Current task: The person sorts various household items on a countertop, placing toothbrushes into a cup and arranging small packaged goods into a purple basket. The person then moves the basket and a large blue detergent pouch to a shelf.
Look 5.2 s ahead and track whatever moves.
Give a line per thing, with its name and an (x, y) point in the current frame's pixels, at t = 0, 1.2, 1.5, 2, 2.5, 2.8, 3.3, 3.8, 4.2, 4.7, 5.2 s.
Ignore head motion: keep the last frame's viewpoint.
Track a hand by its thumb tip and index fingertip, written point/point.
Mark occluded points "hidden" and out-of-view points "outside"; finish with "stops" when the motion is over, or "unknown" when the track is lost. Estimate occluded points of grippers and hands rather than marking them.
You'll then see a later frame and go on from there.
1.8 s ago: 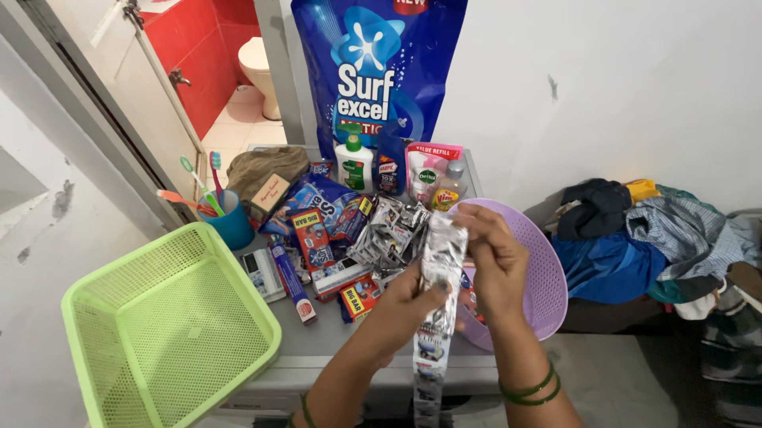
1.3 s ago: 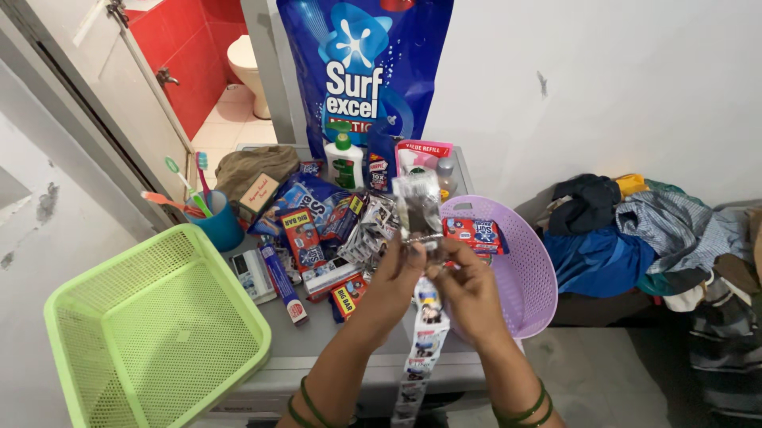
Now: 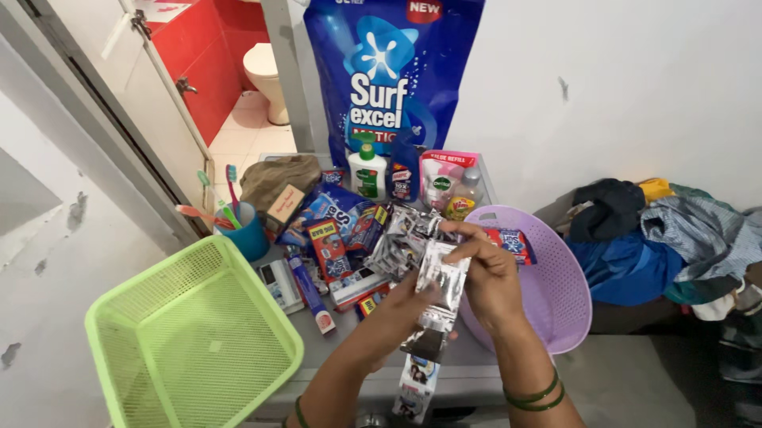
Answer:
long silver shampoo sachet strip: (436, 300) (418, 277) (456, 264) (505, 278) (501, 298) (499, 289) (517, 304) stops
long silver shampoo sachet strip: (399, 244) (399, 244) (399, 244) (399, 244) (399, 244) (399, 244) (399, 244) (399, 244) (406, 256) (406, 268) (399, 273)
left hand: (438, 286)/(447, 277) (417, 288)/(409, 249) (441, 276)/(442, 246) (483, 300)/(485, 263) (483, 299)/(478, 256) (482, 296)/(480, 259) (381, 263)/(393, 241) (377, 301)/(386, 277) (402, 287)/(411, 275) (384, 290)/(385, 254) (373, 297)/(366, 245)
right hand: (455, 259)/(448, 254) (450, 274)/(455, 244) (449, 296)/(465, 264) (497, 292)/(527, 262) (503, 323)/(521, 309) (504, 310)/(522, 301) (435, 267)/(442, 249) (408, 291)/(410, 282) (404, 323)/(403, 305) (442, 294)/(454, 264) (396, 279)/(401, 272)

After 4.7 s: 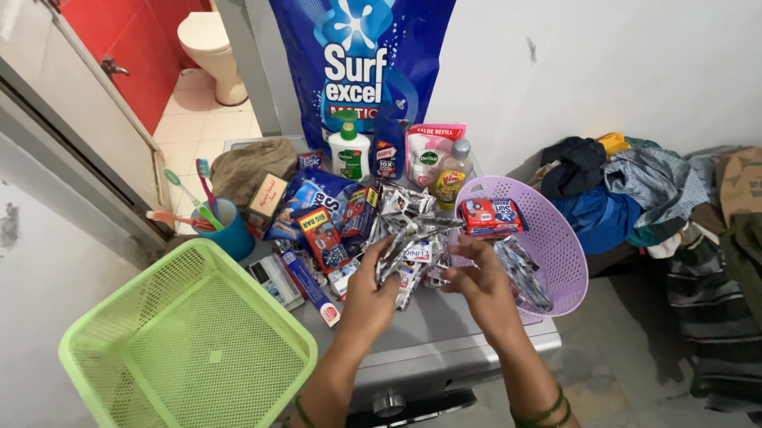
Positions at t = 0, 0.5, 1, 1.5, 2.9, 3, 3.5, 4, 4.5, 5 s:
long silver shampoo sachet strip: (411, 250) (405, 257) (413, 293) (439, 271) (433, 271) (444, 276) (493, 206) (442, 230) (396, 220) (402, 243)
left hand: (395, 276)/(391, 239) (388, 285)/(375, 233) (378, 245)/(390, 235) (447, 242)/(443, 220) (440, 183)/(452, 168) (461, 188)/(474, 174) (470, 285)/(468, 276) (394, 196)/(386, 162) (386, 177)/(400, 155) (412, 199)/(421, 195)
right hand: (454, 272)/(460, 241) (405, 263)/(408, 255) (431, 254)/(430, 250) (485, 218)/(486, 208) (497, 276)/(488, 265) (477, 258)/(476, 231) (540, 162)/(534, 170) (497, 274)/(490, 257) (443, 265)/(436, 224) (398, 264)/(401, 244)

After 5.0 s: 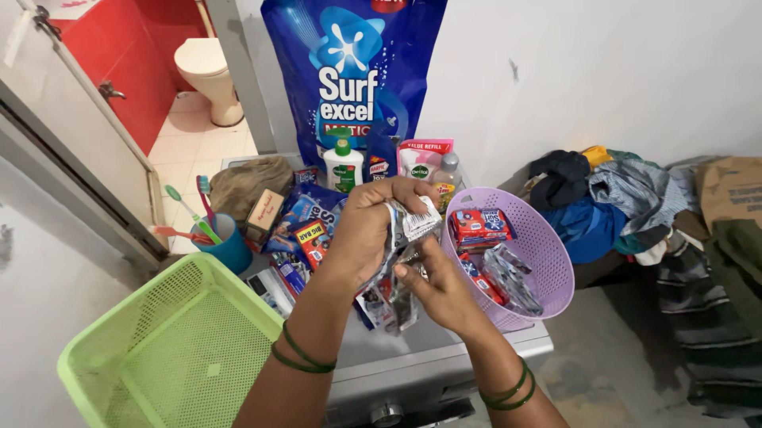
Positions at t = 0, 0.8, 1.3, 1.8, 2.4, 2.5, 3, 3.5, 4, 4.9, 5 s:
long silver shampoo sachet strip: (402, 252) (462, 255) (421, 284) (414, 262) (506, 250) (509, 258) (607, 224) (547, 221) (530, 234) (568, 245) (566, 249)
left hand: (412, 209)/(420, 205) (461, 312)/(467, 307) (391, 253)/(446, 259) (404, 255)/(402, 236) (482, 326)/(472, 282) (493, 333)/(480, 283) (508, 279)/(512, 252) (507, 284)/(509, 270) (499, 269)/(498, 265) (543, 228)/(544, 221) (539, 228)/(540, 223)
right hand: (399, 272)/(402, 253) (510, 168)/(510, 160) (442, 256)/(422, 241) (422, 269)/(429, 246) (500, 261)/(507, 231) (509, 277)/(510, 245) (590, 240)/(628, 208) (540, 255)/(565, 219) (527, 263)/(535, 239) (544, 300)/(541, 299) (545, 303)/(545, 302)

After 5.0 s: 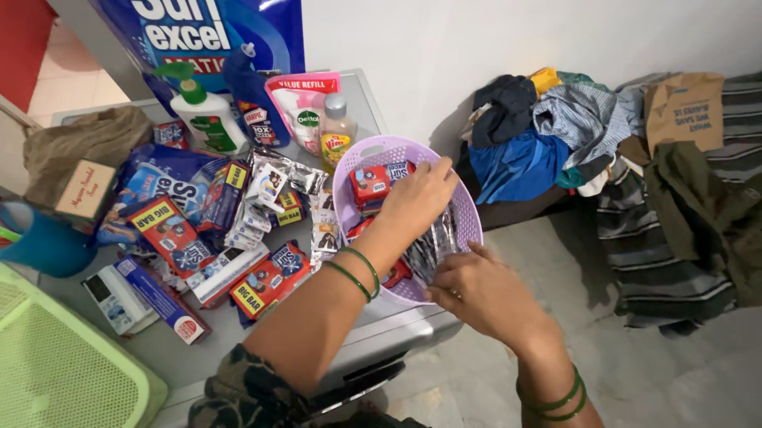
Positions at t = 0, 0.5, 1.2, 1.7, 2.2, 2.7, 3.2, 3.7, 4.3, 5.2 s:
long silver shampoo sachet strip: (436, 244) (440, 243) (354, 297) stops
white and yellow Clinic sachet stack: (324, 226) (324, 226) (324, 226) (317, 257) (302, 274) (382, 236) (395, 227) (380, 227) stops
folded white and silver sachet bundle: (260, 202) (260, 202) (260, 202) (260, 202) (260, 202) (260, 202) (260, 202) (260, 202) (256, 192) (252, 241)
purple perforated basket: (407, 219) (407, 219) (407, 219) (407, 219) (407, 219) (410, 231) (415, 230) (391, 246) stops
left hand: (440, 192)/(442, 185) (434, 230)/(440, 212) (267, 315)/(266, 279) (276, 327)/(275, 297) (297, 306)/(301, 270) (338, 272)/(327, 227) (358, 270)/(335, 221) (320, 274)/(309, 230) (246, 222)/(247, 210) (281, 268)/(277, 251)
right hand: (432, 296)/(435, 292) (434, 297)/(438, 281) (304, 288)/(294, 249) (316, 304)/(312, 282) (304, 339)/(312, 305) (392, 283)/(397, 239) (406, 268)/(408, 222) (396, 273)/(394, 223) stops

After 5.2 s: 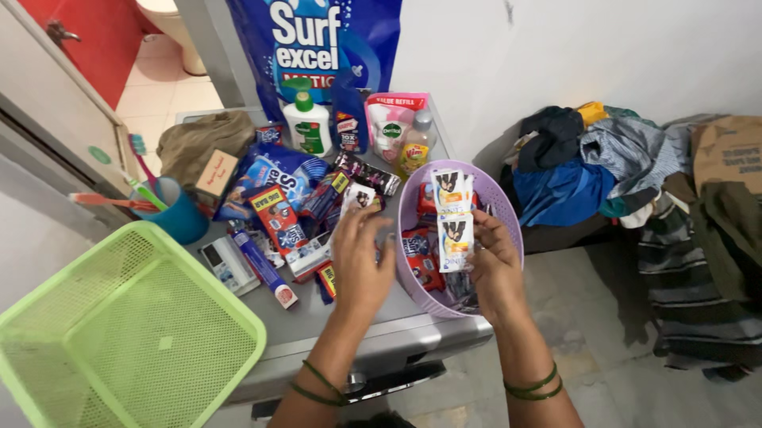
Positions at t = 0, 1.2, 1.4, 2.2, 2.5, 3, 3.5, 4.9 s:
white and yellow Clinic sachet stack: (454, 220) (470, 219) (484, 246) (473, 235) (466, 237) (455, 234) (456, 231) (423, 231)
left hand: (388, 239)/(388, 224) (471, 275)/(453, 207) (457, 297)/(454, 220) (443, 224)/(426, 186) (446, 212)/(441, 184) (433, 207)/(432, 186) (431, 211)/(432, 182) (395, 231)/(391, 194)
right hand: (471, 256)/(475, 216) (475, 243)/(485, 204) (515, 236)/(521, 198) (485, 275)/(498, 244) (474, 280)/(481, 253) (464, 269)/(474, 238) (455, 261)/(471, 225) (418, 246)/(419, 227)

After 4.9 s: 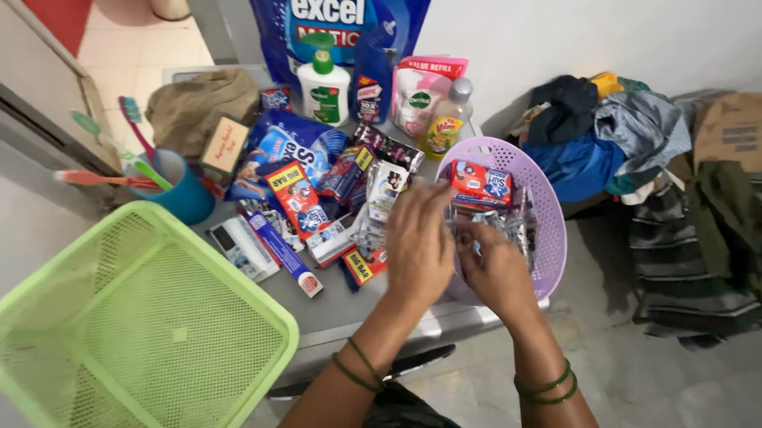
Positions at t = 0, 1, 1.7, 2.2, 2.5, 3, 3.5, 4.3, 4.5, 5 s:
white and yellow Clinic sachet stack: (464, 226) hidden (497, 254) hidden hidden hidden hidden hidden hidden hidden
folded white and silver sachet bundle: (381, 204) (476, 223) (536, 222) (515, 240) (511, 228) (512, 227) (564, 227) (564, 227) (564, 227) hidden
black and pink sachet bundle: (388, 146) (388, 146) (388, 146) (388, 146) (388, 146) (388, 146) (396, 159) (372, 143) (373, 137) (451, 145)
left hand: (442, 229)/(442, 190) (449, 249)/(455, 227) (474, 237)/(474, 208) (460, 248)/(476, 219) (459, 247)/(475, 218) (464, 253)/(477, 224) (397, 180)/(385, 140) (374, 181)/(368, 147) (374, 186)/(366, 150) (455, 148)/(455, 127)
right hand: (462, 245)/(462, 222) (473, 252)/(454, 218) (524, 238)/(535, 221) (511, 253)/(497, 238) (483, 254)/(500, 231) (480, 265)/(488, 248) (425, 166)/(416, 146) (394, 168)/(399, 161) (397, 150)/(394, 151) (485, 209)/(482, 195)

